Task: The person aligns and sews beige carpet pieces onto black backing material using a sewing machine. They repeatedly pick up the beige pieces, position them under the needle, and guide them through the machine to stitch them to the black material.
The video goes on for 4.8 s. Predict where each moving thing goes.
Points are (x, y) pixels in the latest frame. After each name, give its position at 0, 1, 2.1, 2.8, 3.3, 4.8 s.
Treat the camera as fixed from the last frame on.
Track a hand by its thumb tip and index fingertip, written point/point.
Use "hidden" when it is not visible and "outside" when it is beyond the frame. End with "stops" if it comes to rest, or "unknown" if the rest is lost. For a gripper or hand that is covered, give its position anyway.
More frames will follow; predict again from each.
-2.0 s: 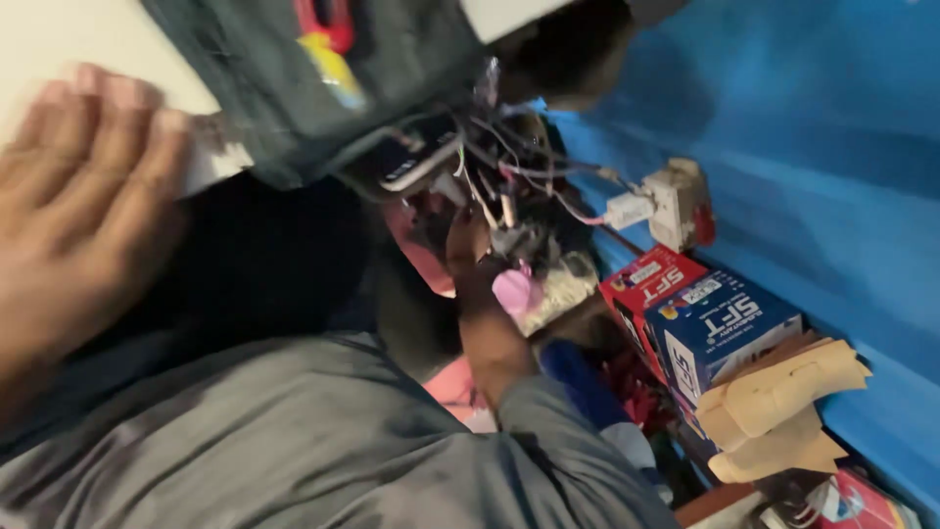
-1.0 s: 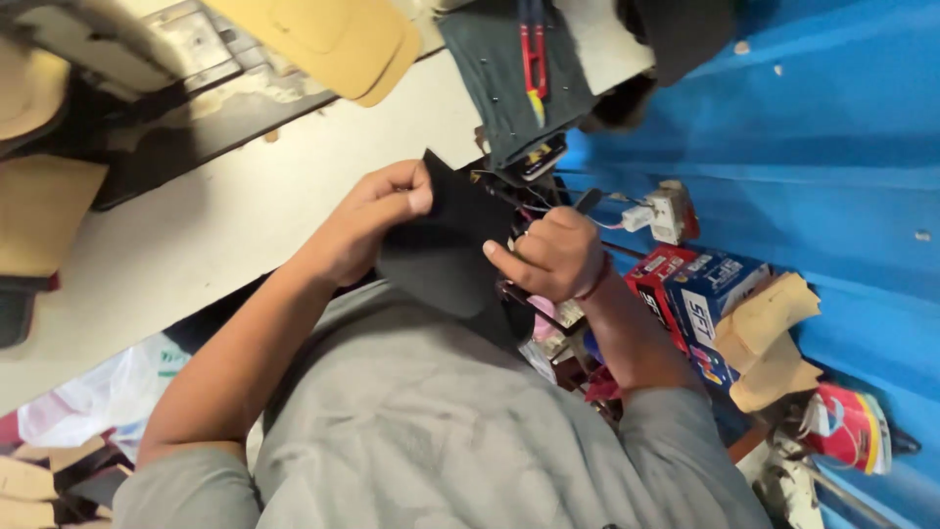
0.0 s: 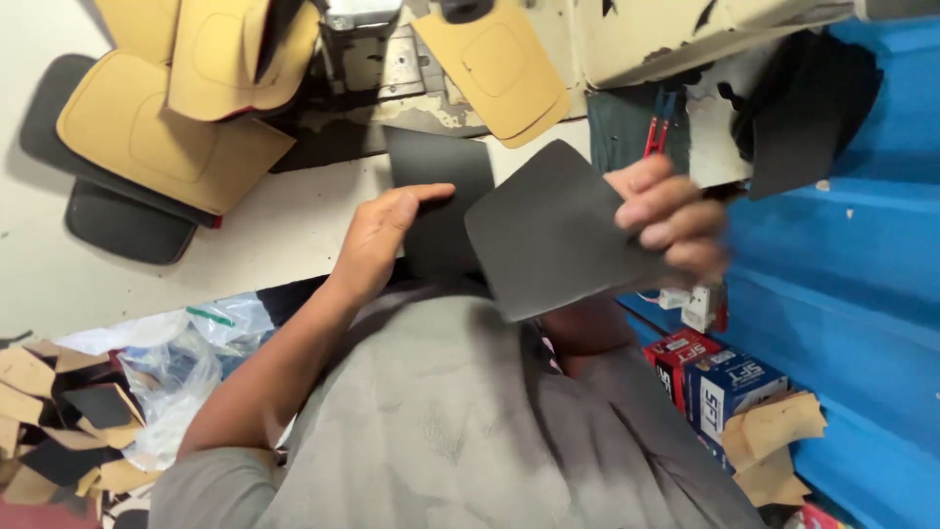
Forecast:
beige carpet piece: (492, 62) (492, 62) (492, 62) (534, 71) (509, 107) (351, 182)
beige carpet piece: (540, 126) (540, 126) (540, 126) (486, 164) (327, 209) (327, 209)
black backing piece: (438, 184) (204, 242) stops
black backing piece: (562, 235) (439, 213) (355, 164) (382, 157) (321, 134) hidden
left hand: (418, 203)/(442, 190) (401, 225)/(403, 200) (335, 184)/(322, 174) (369, 165)/(361, 132) (331, 172)/(329, 146) (327, 186)/(330, 141)
right hand: (686, 271)/(659, 244) (447, 216)/(464, 150) (458, 163)/(470, 142) (569, 124)/(568, 93) (558, 117)/(543, 110) (417, 194)/(422, 185)

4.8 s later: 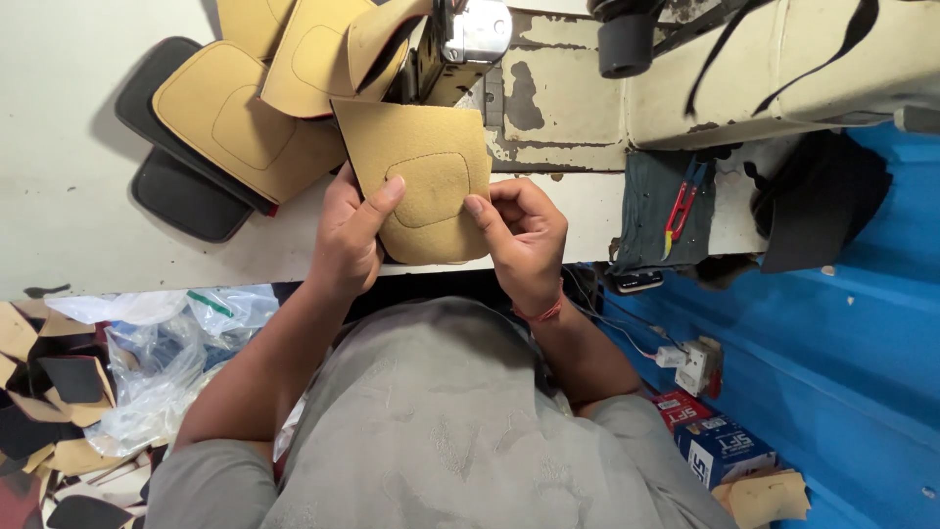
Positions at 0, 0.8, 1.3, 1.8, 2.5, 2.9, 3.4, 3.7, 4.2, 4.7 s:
beige carpet piece: (421, 184) (406, 165) (392, 146) (381, 99) (381, 80) (382, 78) (375, 62) (370, 14) outside (309, 28)
left hand: (397, 183)/(404, 143) (376, 157)/(388, 120) (373, 135)/(376, 104) (359, 79)/(364, 42) (355, 52)/(367, 20) (369, 132)/(363, 85) (357, 112)/(371, 67) (369, 71)/(377, 36) (350, 1)/outside (339, 60)/(328, 41)
right hand: (473, 205)/(478, 198) (475, 197)/(478, 176) (468, 176)/(481, 152) (477, 127)/(470, 126) (828, 119)/(844, 106) (464, 174)/(442, 160) (447, 162)/(422, 164) (454, 117)/(429, 133) (434, 130)/(411, 144) (428, 200)/(420, 203)

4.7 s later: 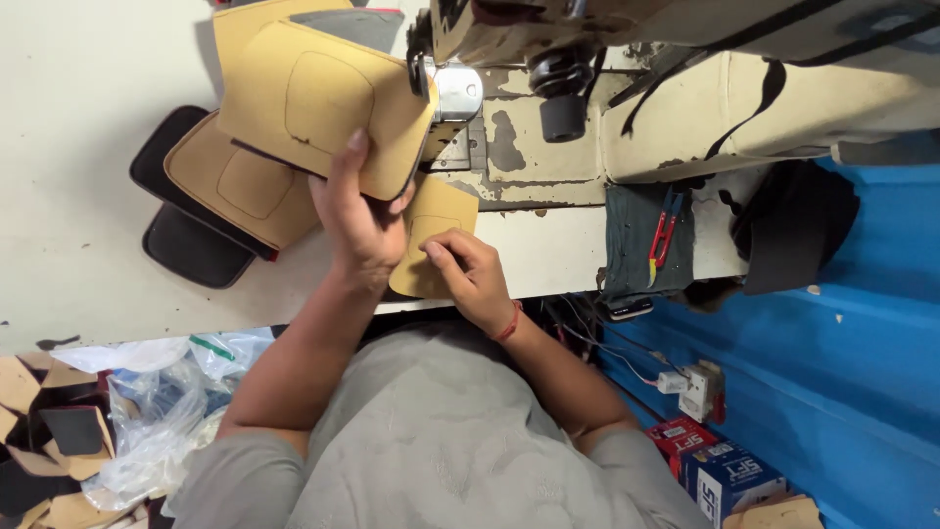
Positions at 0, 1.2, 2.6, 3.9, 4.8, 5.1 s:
beige carpet piece: (326, 106) (330, 102) (382, 156) (363, 31) (362, 112) (362, 112)
beige carpet piece: (433, 228) (433, 228) (433, 228) (433, 228) (425, 243) (421, 247)
black backing piece: (374, 288) (374, 288) (374, 288) (374, 288) (374, 288) (365, 225)
left hand: (353, 135)/(343, 116) (366, 129)/(406, 149) (371, 199)/(339, 152) (365, 59)/outside (363, 202)/(343, 186) (395, 267)/(378, 220)
right hand: (432, 249)/(425, 251) (428, 263)/(432, 261) (447, 250)/(431, 255) (829, 156)/(862, 144) (441, 250)/(479, 184) (446, 253)/(475, 202)

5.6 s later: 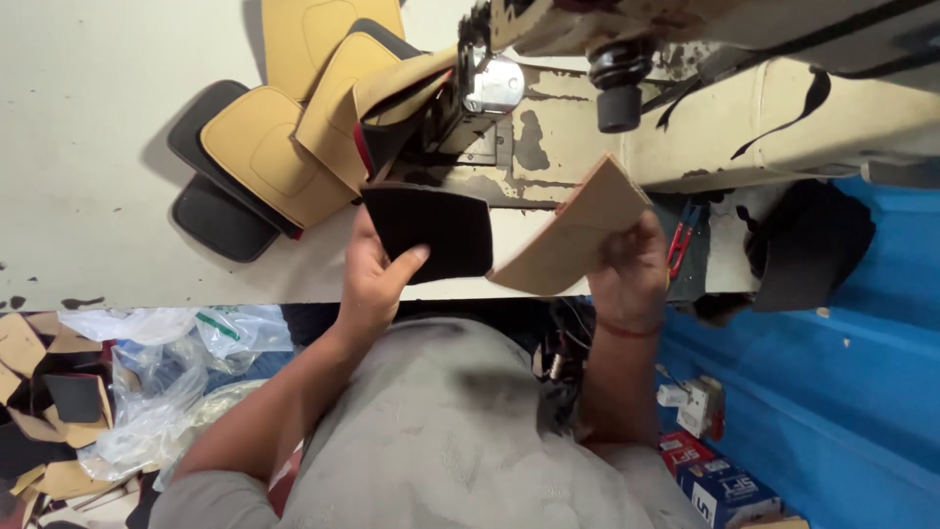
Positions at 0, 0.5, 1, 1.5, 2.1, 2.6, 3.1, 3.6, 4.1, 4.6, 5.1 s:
beige carpet piece: (573, 232) (473, 248) (449, 226) (430, 156) (430, 138) (428, 131) (423, 104) (417, 37) (368, 55) (360, 65) (381, 118)
left hand: (422, 249)/(401, 189) (403, 227)/(445, 208) (412, 211)/(421, 184) (396, 127)/(405, 96) (399, 106)/(411, 75) (408, 175)/(399, 95) (400, 139)/(405, 105) (405, 66)/(395, 45) (394, 93)/(390, 73) (383, 107)/(375, 79) (407, 148)/(422, 134)
right hand: (606, 244)/(607, 208) (503, 237)/(517, 219) (498, 244)/(513, 216) (495, 182)/(481, 176) (792, 198)/(859, 194) (470, 238)/(458, 226) (477, 202)/(452, 204) (481, 131)/(454, 143) (447, 216)/(438, 218) (448, 240)/(445, 239) (445, 243)/(443, 238)

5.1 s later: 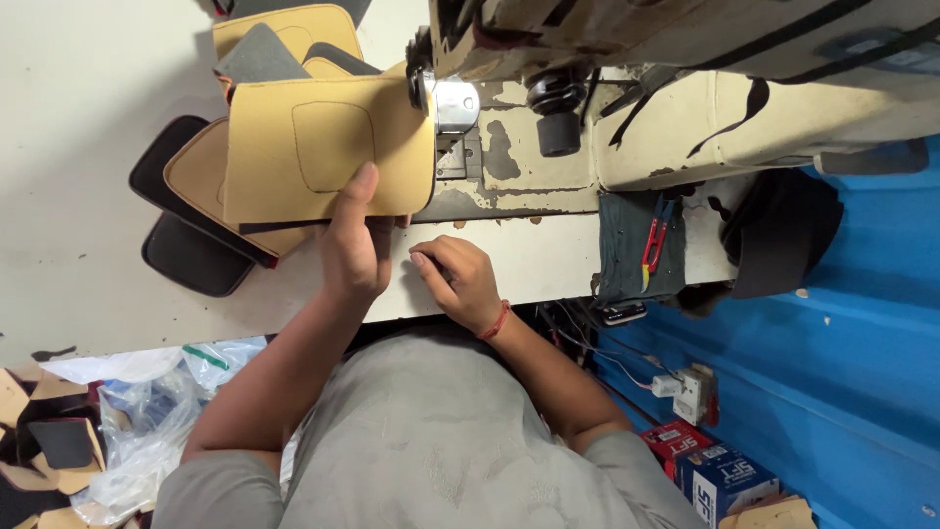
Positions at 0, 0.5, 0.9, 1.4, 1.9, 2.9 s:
beige carpet piece: (332, 147) (324, 121) (319, 107) (334, 143) (348, 155) (367, 159)
left hand: (365, 173)/(379, 156) (377, 141)/(361, 115) (359, 128)/(379, 120) (368, 155)/(409, 160) (357, 231)/(310, 203) (378, 218)/(348, 164)
right hand: (418, 259)/(416, 254) (417, 259)/(415, 255) (418, 258)/(417, 254) (418, 268)/(417, 255) (431, 251)/(423, 243) (442, 248)/(426, 254)

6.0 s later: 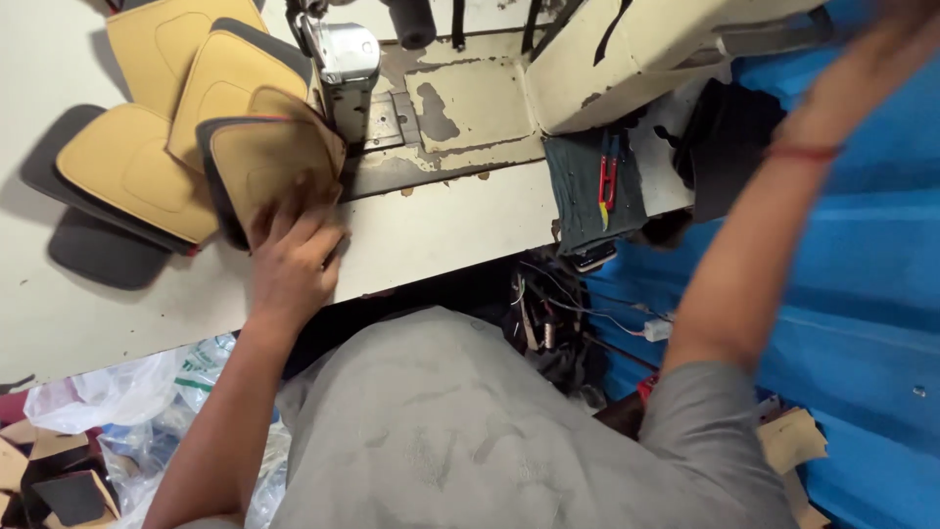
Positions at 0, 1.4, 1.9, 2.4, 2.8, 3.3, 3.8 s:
beige carpet piece: (272, 165) (228, 167) hidden hidden hidden hidden hidden
red thread snips: (607, 179) (395, 217) (497, 204) (599, 177) (613, 188) stops
pile of sewn beige and black pieces: (162, 140) (89, 185) outside hidden hidden hidden hidden
stack of black fabric pieces: (727, 147) (727, 147) (727, 147) (727, 147) (755, 146) (758, 154) (750, 150)
left hand: (341, 249)/(343, 241) (289, 215)/(279, 200) outside (135, 111)/(143, 100) (207, 187)/(198, 176) (226, 184)/(215, 171) (235, 180)/(227, 171)
right hand: (894, 28)/outside (389, 221)/(386, 216) (484, 203)/(493, 195) (589, 177)/(619, 158) (767, 151)/(821, 151) (748, 153)/(771, 124) (744, 150)/(759, 124)

